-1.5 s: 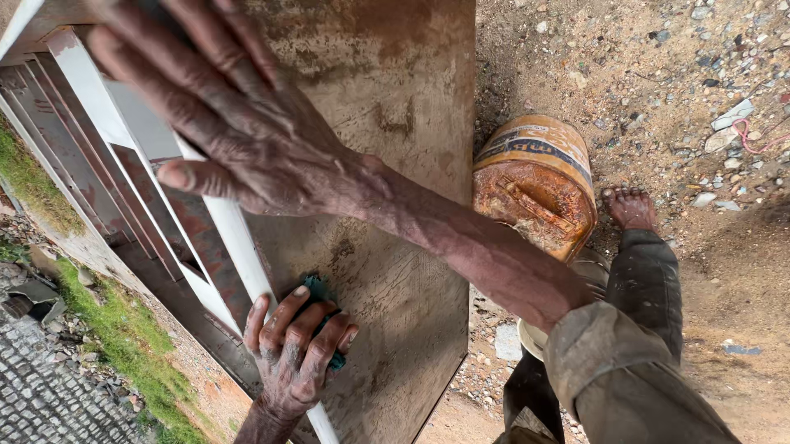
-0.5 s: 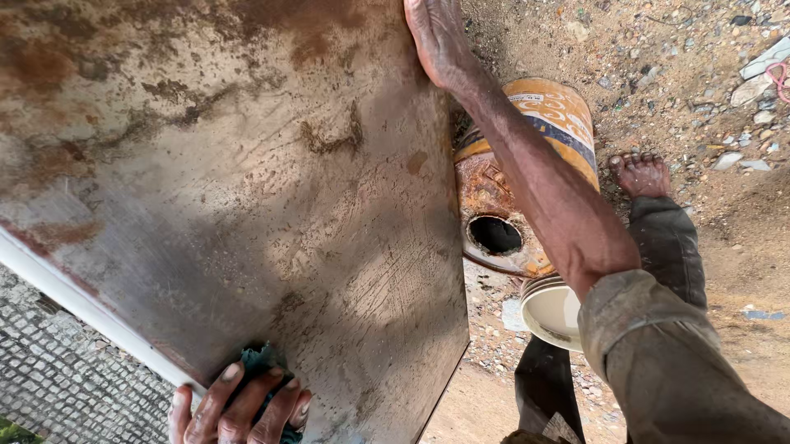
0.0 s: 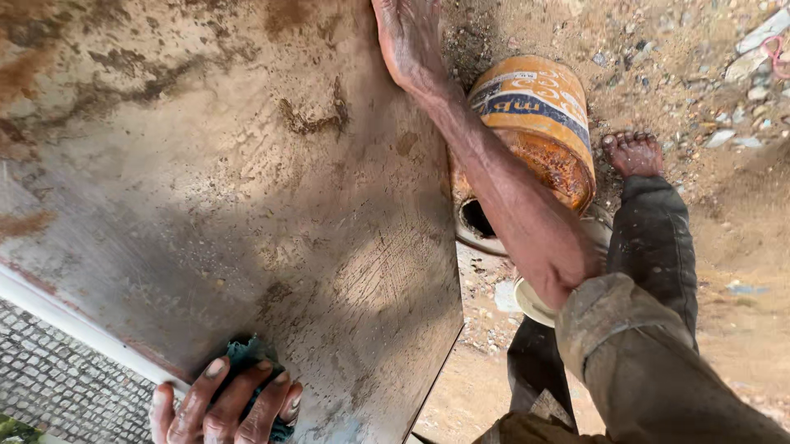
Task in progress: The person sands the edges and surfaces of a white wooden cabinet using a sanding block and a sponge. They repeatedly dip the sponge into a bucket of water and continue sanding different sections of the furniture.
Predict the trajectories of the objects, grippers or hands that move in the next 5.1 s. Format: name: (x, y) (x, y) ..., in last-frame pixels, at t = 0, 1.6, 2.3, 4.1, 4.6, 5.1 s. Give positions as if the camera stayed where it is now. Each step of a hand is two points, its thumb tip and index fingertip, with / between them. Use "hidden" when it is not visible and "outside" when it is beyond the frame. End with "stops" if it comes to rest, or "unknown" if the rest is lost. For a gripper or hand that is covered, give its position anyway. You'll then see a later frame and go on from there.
dark green sponge cloth: (251, 363) (264, 337) (268, 299) (285, 349) (281, 350) (271, 355)
left hand: (300, 385)/(282, 378) (286, 332)/(274, 314) (334, 334)/(303, 319) (321, 380)/(305, 369) (321, 392)/(305, 382) (307, 392)/(291, 380)

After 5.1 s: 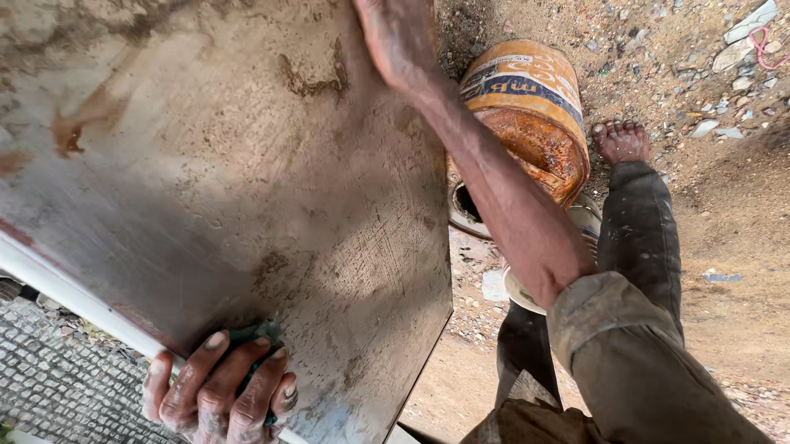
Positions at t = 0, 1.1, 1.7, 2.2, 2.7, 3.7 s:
dark green sponge cloth: (253, 339) (476, 302) (545, 262) (460, 294) (291, 117) (285, 224)
black sandpaper sheet: hidden (565, 267) (549, 223) (522, 152) (421, 97) outside
left hand: (292, 378)/(274, 366) (488, 302)/(471, 290) (565, 251)/(547, 236) (468, 294)/(477, 272) (269, 120)/(216, 29) (319, 275)/(317, 249)
right hand: outside/(343, 2) (556, 280)/(551, 251) (554, 281)/(538, 233) (515, 149)/(531, 71) outside outside

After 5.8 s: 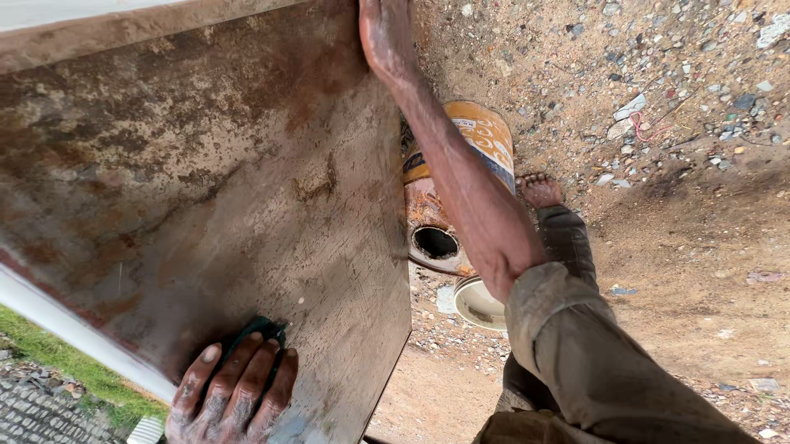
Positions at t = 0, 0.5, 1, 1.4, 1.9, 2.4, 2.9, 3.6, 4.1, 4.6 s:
dark green sponge cloth: (260, 331) (253, 338) (243, 344) (241, 347) (238, 347) (243, 344) (271, 310) (267, 312) (258, 329) (262, 325)
black sandpaper sheet: hidden hidden hidden hidden hidden hidden (266, 16) (127, 70) hidden hidden
left hand: (280, 369)/(290, 350) (272, 369)/(279, 358) (270, 383)/(272, 372) (267, 378)/(266, 373) (267, 380)/(267, 375) (273, 370)/(275, 363) (293, 346)/(297, 331) (290, 350)/(296, 334) (285, 363)/(287, 350) (286, 354)/(289, 344)
right hand: outside (309, 19)/outside (322, 16)/outside (312, 45)/(328, 0) (314, 35)/outside (303, 43)/outside (168, 85)/outside (217, 127)/(210, 46) (314, 45)/outside (270, 57)/outside

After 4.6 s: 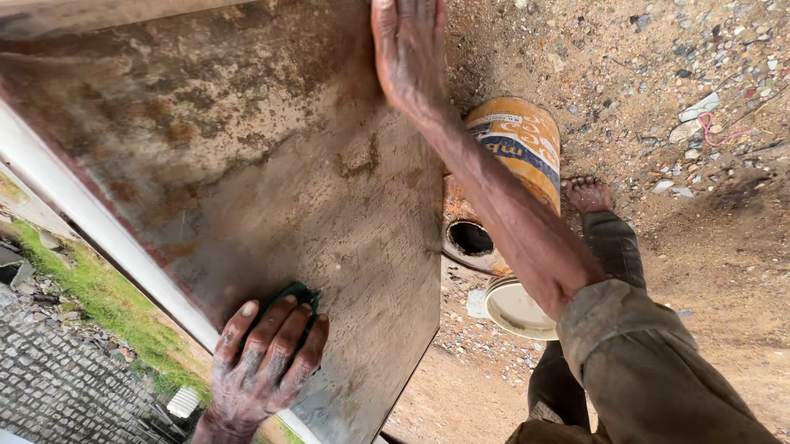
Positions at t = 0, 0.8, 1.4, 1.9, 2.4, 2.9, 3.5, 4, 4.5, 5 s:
dark green sponge cloth: (298, 296) (299, 288) (299, 295) (297, 297) (298, 286) (294, 291) (215, 47) (410, 210) (485, 273) (525, 306)
black sandpaper sheet: hidden (351, 51) (281, 80) (430, 38) hidden hidden (552, 232) (568, 266) (571, 272) (596, 296)
left hand: (317, 326)/(322, 316) (316, 322)/(323, 309) (317, 328)/(319, 316) (323, 327)/(322, 317) (316, 317)/(324, 306) (316, 316)/(320, 309) (213, 26)/outside unknown
right hand: (324, 43)/outside (339, 101)/(329, 11) (289, 143)/(279, 59) (399, 56)/outside (374, 50)/outside (429, 34)/outside (570, 216)/(562, 197) (589, 252)/(576, 275) (593, 262)/(584, 255) (621, 302)/(627, 277)

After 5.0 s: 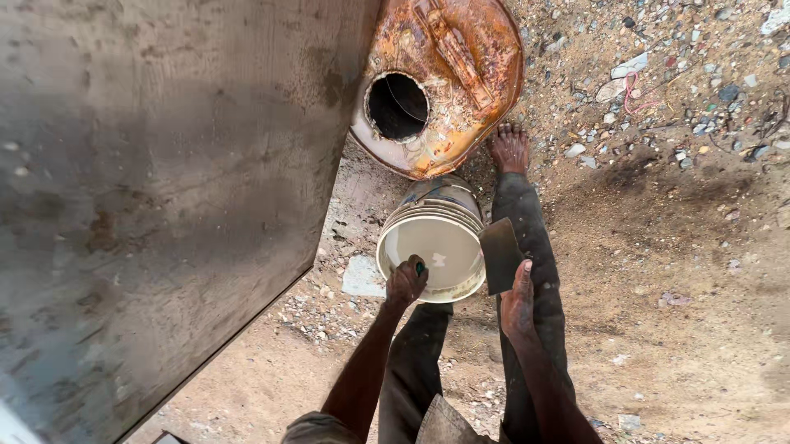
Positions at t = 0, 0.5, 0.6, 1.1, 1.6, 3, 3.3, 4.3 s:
dark green sponge cloth: (420, 268) (400, 265) (337, 286) hidden hidden hidden hidden hidden
black sandpaper sheet: (500, 255) (493, 257) (490, 250) (499, 229) (499, 225) (478, 236) (468, 261) (471, 247)
left hand: (433, 264)/(425, 258) (417, 276)/(413, 257) (350, 284)/(355, 255) outside unknown
right hand: (527, 258)/(529, 240) (510, 254)/(521, 236) (509, 248)/(517, 229) (499, 236)/(529, 194) (532, 210)/(505, 202) (502, 230)/(483, 225) (484, 251)/(463, 259) (493, 245)/(476, 262)

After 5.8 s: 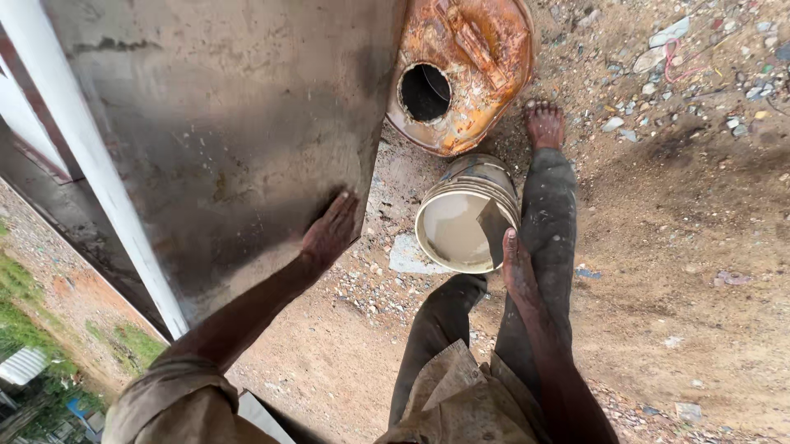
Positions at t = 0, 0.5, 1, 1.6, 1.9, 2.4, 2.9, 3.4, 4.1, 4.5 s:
dark green sponge cloth: hidden hidden hidden hidden hidden (440, 322) (448, 307) (458, 289) (458, 287) (451, 289)
black sandpaper sheet: (494, 231) (503, 211) (504, 215) (513, 242) (497, 255) (451, 289) (433, 292) (395, 311) (358, 324) (360, 321)
right hand: (509, 225)/(499, 226) (524, 207)/(515, 208) (527, 210)/(515, 217) (528, 240)/(528, 235) (501, 255)/(502, 237) (453, 289)/(456, 265) (469, 276)/(455, 262) (438, 263)/(443, 257) (444, 256)/(449, 276) (431, 263)/(433, 261)

